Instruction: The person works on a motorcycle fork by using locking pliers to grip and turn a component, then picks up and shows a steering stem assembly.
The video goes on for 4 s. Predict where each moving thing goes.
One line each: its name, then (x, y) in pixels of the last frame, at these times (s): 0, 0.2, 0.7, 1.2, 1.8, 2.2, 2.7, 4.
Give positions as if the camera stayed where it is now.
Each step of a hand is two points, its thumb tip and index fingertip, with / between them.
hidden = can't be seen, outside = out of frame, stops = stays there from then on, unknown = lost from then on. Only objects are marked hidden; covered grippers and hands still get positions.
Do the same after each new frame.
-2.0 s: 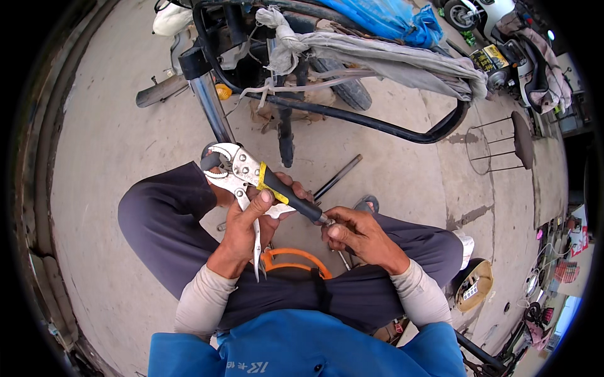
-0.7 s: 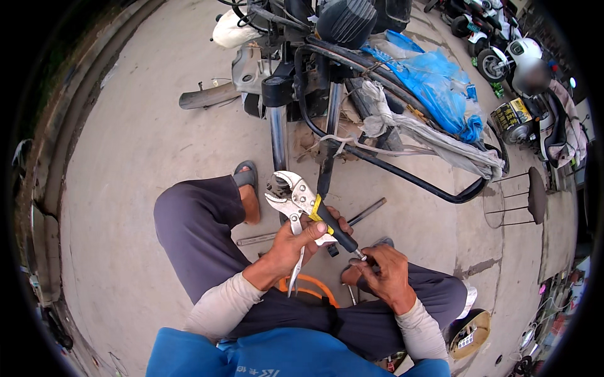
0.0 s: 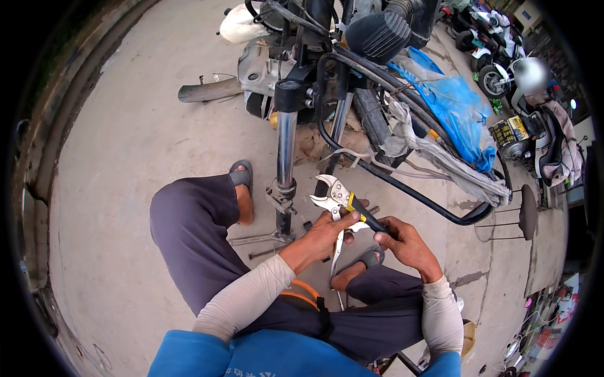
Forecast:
locking pliers with black and yellow grip: (347, 206) (346, 197) (349, 196) (348, 186) (335, 192) (330, 191) (330, 189) (330, 194)
left hand: (357, 213)/(363, 210) (358, 205)/(359, 210) (364, 201)/(364, 215) (368, 205)/(369, 204) (359, 213)/(363, 200) (354, 209)/(357, 198) (355, 211)/(359, 197) (343, 210)/(349, 202)
right hand: (375, 236)/(376, 229) (379, 218)/(380, 212) (387, 215)/(392, 211) (394, 209)/(389, 211) (398, 232)/(383, 247) (379, 239)/(384, 231) (388, 230)/(373, 251) (380, 236)/(370, 253)

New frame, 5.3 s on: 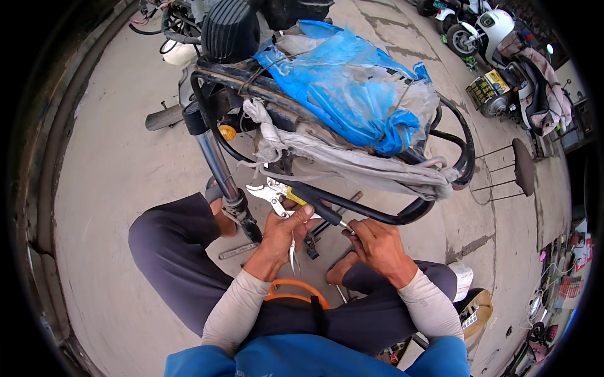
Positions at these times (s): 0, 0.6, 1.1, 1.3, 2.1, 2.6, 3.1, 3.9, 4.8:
locking pliers with black and yellow grip: (286, 197) (310, 189) (319, 185) (319, 185) (322, 177) (329, 169) (323, 172) (326, 168) (312, 169)
left hand: (309, 209)/(314, 197) (333, 202)/(335, 203) (340, 195)/(336, 191) (343, 193)/(330, 186) (343, 182)/(321, 185) (352, 179)/(332, 181) (343, 171)/(326, 172) (340, 165)/(324, 175) (338, 167)/(322, 182)
right hand: (347, 240)/(352, 229) (356, 214)/(360, 216) (357, 204)/(362, 196) (353, 202)/(357, 193) (348, 197)/(348, 186) (357, 194)/(355, 186) (347, 196)/(340, 181) (365, 188)/(354, 189) (350, 191)/(338, 186)

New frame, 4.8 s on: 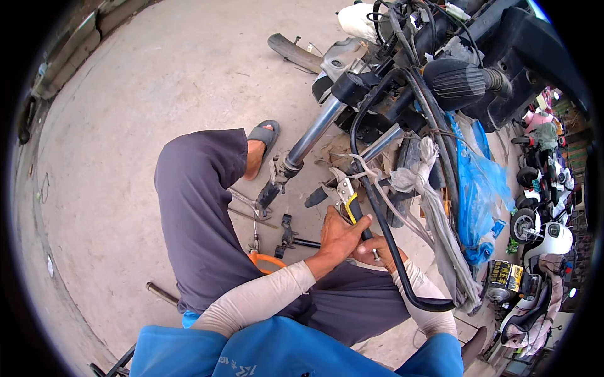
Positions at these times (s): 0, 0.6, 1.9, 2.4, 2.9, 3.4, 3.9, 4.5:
locking pliers with black and yellow grip: (350, 200) (347, 200) (348, 202) (346, 203) (347, 203) (331, 226) (301, 222) (347, 237)
left hand: (368, 219)/(345, 215) (366, 222)/(340, 216) (365, 221)/(351, 215) (364, 222)/(353, 212) (363, 224)/(352, 213) (348, 241)/(334, 225) (313, 234)/(322, 226) (340, 234)/(346, 229)
right hand: (358, 243)/(352, 230) (356, 243)/(351, 232) (355, 245)/(351, 233) (351, 246)/(345, 214) (350, 247)/(345, 211) (338, 251)/(341, 226) (316, 250)/(319, 239) (335, 260)/(342, 247)

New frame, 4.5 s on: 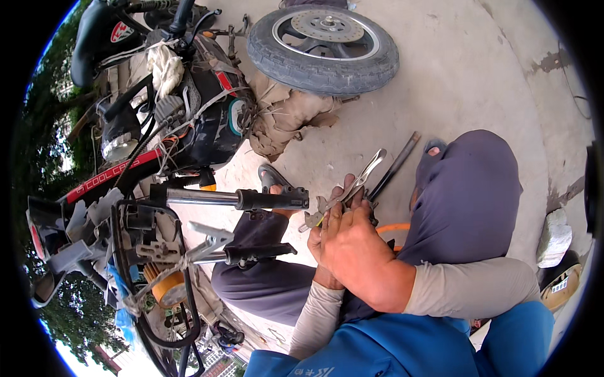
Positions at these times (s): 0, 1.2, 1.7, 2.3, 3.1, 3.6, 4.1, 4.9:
locking pliers with black and yellow grip: (338, 200) (331, 225) (338, 185) (330, 185) (317, 185) (306, 208) (319, 214) (352, 169)
slim metal hex wrench: (343, 233) (343, 233) (343, 233) (343, 233) (343, 233) (343, 233) (343, 233) (364, 224)
black and chrome fork leg: (264, 200) (264, 200) (264, 200) (268, 201) (272, 203) (259, 210) (254, 200) (280, 204)
left hand: (324, 214)/(338, 185) (349, 222)/(336, 205) (285, 226)/(265, 231) (286, 222)/(279, 222) (300, 173)/(304, 177) (297, 181)/(299, 180) (300, 174)/(302, 171) (330, 180)/(319, 171)
right hand: (345, 241)/(341, 219) (364, 199)/(357, 192) (358, 185)/(366, 169) (361, 208)/(361, 197) (333, 199)/(345, 191) (329, 213)/(338, 207) (334, 204)/(338, 203) (376, 183)/(380, 169)

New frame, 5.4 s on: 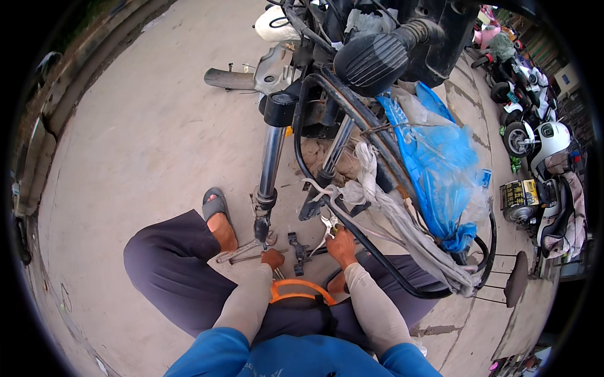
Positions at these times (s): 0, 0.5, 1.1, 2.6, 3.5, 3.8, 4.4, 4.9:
slim metal hex wrench: (278, 272) (308, 252) (340, 245) hidden hidden hidden (315, 217) (325, 219)
black and chrome fork leg: (316, 196) (316, 196) (316, 196) (318, 196) hidden hidden (299, 188) (300, 181)
left hand: (280, 258)/(276, 258) (291, 247)/(291, 243) (305, 216)/(291, 202) (321, 198)/(320, 201) (317, 207)/(311, 190) (306, 205)/(299, 188) (301, 197)/(296, 181) (304, 196)/(301, 181)
right hand: (329, 236)/(340, 227) (309, 255)/(317, 237) (325, 247)/(331, 230) (326, 227)/(326, 212) (325, 231)/(322, 214) (294, 219)/(295, 204) (284, 216)/(300, 189) (300, 218)/(305, 200)

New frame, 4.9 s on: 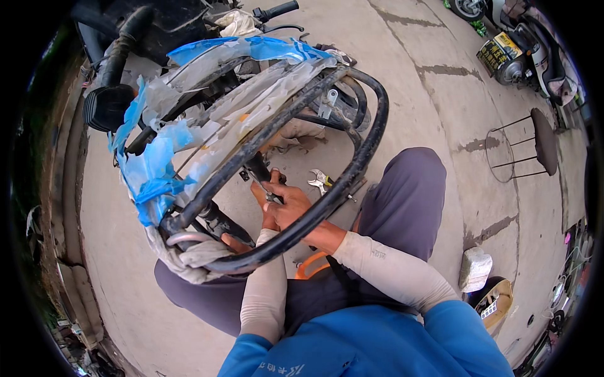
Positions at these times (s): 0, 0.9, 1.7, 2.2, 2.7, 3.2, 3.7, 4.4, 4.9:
slim metal hex wrench: (272, 196) hidden hidden (334, 182) (344, 192) (354, 254) (322, 232) hidden hidden
black and chrome fork leg: (259, 170) (253, 163) (273, 178) (269, 172) (269, 171) (263, 172) (278, 167) (253, 175) (253, 175)
left hand: (276, 178)/(267, 167) (265, 191)/(261, 178) (292, 172)/(283, 171) (297, 168)/(276, 164) (307, 174)/(285, 166) (303, 177)/(287, 171) (310, 184)/(304, 172) (316, 223)/(297, 196) (267, 251)/(269, 238)
right hand: (267, 204)/(267, 185) (247, 197)/(245, 184) (331, 185)/(327, 179) (339, 194)/(338, 187) (341, 216)/(340, 206) (335, 234)/(333, 227) (321, 243)/(328, 230) (292, 238)/(295, 227) (270, 238)/(277, 228)

